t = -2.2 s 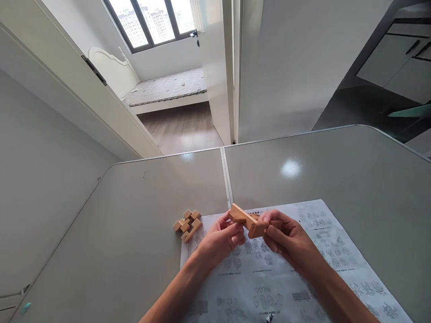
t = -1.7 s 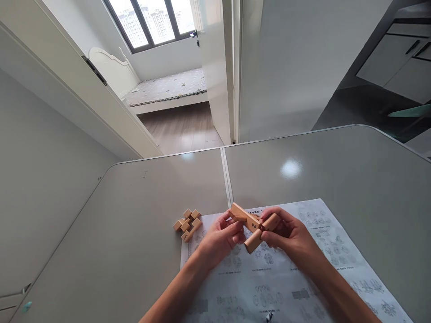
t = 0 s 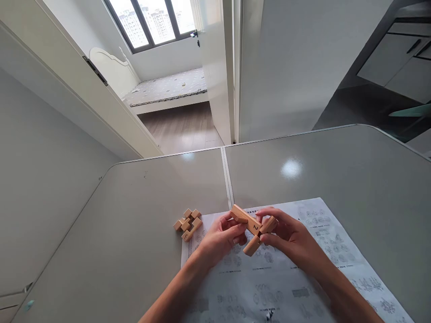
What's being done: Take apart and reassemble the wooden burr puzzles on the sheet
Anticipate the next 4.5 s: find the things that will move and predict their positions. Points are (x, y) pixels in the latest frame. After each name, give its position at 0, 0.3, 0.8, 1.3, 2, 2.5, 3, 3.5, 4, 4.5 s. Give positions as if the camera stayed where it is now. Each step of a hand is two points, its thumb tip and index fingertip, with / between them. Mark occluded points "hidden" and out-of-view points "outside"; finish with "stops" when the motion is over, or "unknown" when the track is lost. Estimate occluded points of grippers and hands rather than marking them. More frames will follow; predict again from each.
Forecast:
dark wooden cross puzzle: (255, 229) (256, 230) (256, 235) (255, 235) (255, 234) (256, 232) (256, 232) (259, 240) (260, 241) (262, 236)
left hand: (249, 225)/(248, 225) (249, 226)/(248, 226) (253, 235)/(252, 233) (253, 237)/(253, 232) (252, 235)/(256, 224) (252, 229)/(258, 214) (259, 261)/(259, 216) (280, 278)/(267, 222) (274, 265)/(264, 216) (260, 240)/(264, 215)
right hand: (257, 235)/(254, 219) (259, 237)/(259, 232) (260, 242)/(260, 241) (264, 231)/(258, 234) (262, 228)/(257, 232) (264, 221)/(255, 221) (263, 224)/(258, 227) (260, 226)/(257, 231) (259, 226)/(257, 232) (262, 220)/(258, 224)

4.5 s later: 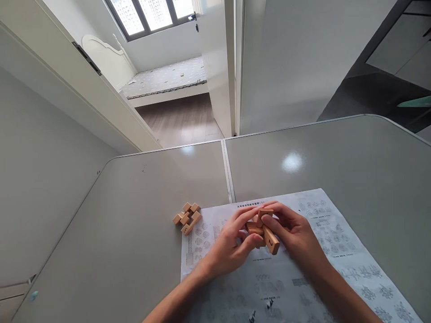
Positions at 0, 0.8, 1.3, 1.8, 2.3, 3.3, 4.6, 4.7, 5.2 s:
dark wooden cross puzzle: (262, 230) (259, 221) (258, 220) (260, 220) (267, 212) (295, 191) (303, 189) stops
left hand: (261, 234)/(265, 209) (253, 224)/(254, 216) (249, 223)/(249, 214) (248, 220)/(248, 210) (246, 218)/(246, 210) (246, 219)/(248, 214) (248, 223)/(252, 219) stops
right hand: (263, 215)/(258, 218) (262, 212)/(260, 215) (265, 211)/(261, 214) (265, 210)/(262, 212) (272, 203)/(270, 204) (311, 190)/(307, 194) (301, 208)/(304, 199) (286, 213)/(283, 211) (261, 223)/(255, 227)

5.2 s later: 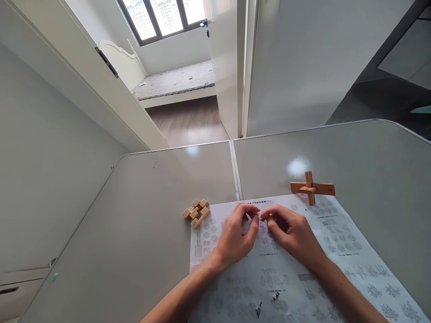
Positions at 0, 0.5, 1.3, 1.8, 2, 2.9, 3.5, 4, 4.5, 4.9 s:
light wooden burr puzzle: (197, 213) (197, 213) (199, 210) (201, 210) (204, 210) (245, 223) (245, 220) (244, 222) (246, 225) (246, 226)
left hand: (257, 217)/(261, 215) (228, 202)/(233, 197) (207, 213)/(201, 196) (207, 212)/(200, 196) (211, 214)/(205, 197) (250, 231)/(252, 207) (242, 229)/(245, 211) (229, 217)/(233, 211) (238, 224)/(240, 219) (239, 226)/(240, 220)
right hand: (269, 217)/(262, 221) (268, 216)/(262, 220) (266, 215)/(260, 219) (266, 215)/(260, 218) (266, 214)/(260, 218) (267, 213)/(261, 218) (267, 214)/(260, 218) (267, 214)/(260, 217) (258, 219)/(256, 214) (253, 227)/(251, 216)

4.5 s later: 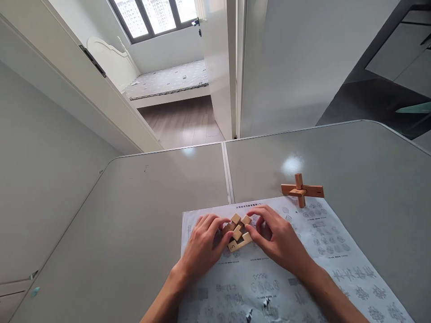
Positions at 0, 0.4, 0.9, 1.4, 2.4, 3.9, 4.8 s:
light wooden burr puzzle: (238, 231) (237, 233) (237, 234) (238, 234) (235, 226) (230, 226) (235, 225)
light notched wooden piece marked 5: (240, 243) (238, 246) (239, 248) (242, 246) (244, 243) (246, 216) (247, 214)
left hand: (230, 231)/(231, 226) (231, 233)/(232, 226) (230, 233)/(232, 226) (231, 234)/(232, 225) (217, 224)/(225, 214) (217, 221)/(218, 214) (219, 220)/(225, 217)
right hand: (249, 225)/(247, 221) (244, 234)/(242, 223) (245, 231)/(242, 222) (241, 247)/(247, 232) (242, 246)/(247, 249) (252, 219)/(247, 220) (252, 220)/(248, 219)

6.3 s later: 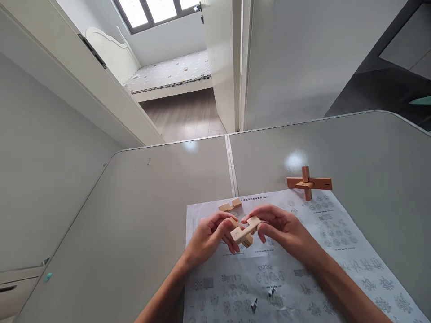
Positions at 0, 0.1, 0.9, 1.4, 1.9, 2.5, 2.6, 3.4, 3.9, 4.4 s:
light wooden burr puzzle: (242, 234) (241, 239) (241, 244) (240, 239) (239, 234) (239, 236) (239, 236) (237, 237) (236, 234) (237, 239)
light notched wooden piece marked 5: (246, 230) (243, 233) (239, 238) (241, 231) stops
left hand: (234, 219)/(238, 224) (234, 219)/(239, 224) (236, 221)/(244, 227) (237, 228)/(244, 218) stops
right hand: (256, 224)/(248, 220) (253, 229)/(245, 223) (249, 237)/(243, 230) (248, 235)/(245, 228) (248, 232)/(247, 225) (248, 233)/(247, 227) (248, 234)/(247, 228) (248, 233)/(247, 232) (246, 233)/(242, 227) (247, 236)/(239, 230)

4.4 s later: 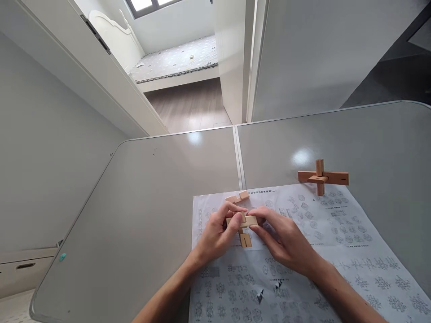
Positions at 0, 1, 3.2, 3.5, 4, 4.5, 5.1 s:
light wooden burr puzzle: (244, 229) (230, 215) (245, 217) (245, 217) (245, 220) (252, 224) (250, 225)
light notched wooden piece marked 5: (244, 221) (232, 209) (243, 211) (243, 212) (244, 216) (251, 219) (249, 219)
light notched wooden piece marked 2: (238, 197) (238, 197) hidden (258, 218) (256, 223) (256, 226) (249, 221)
left hand: (241, 214)/(246, 216) (226, 202)/(234, 204) (245, 216)/(248, 200) (244, 217)/(243, 202) (245, 220)/(247, 202) (265, 247)/(257, 206) (263, 254)/(255, 208)
right hand: (254, 226)/(246, 220) (253, 221)/(248, 207) unknown

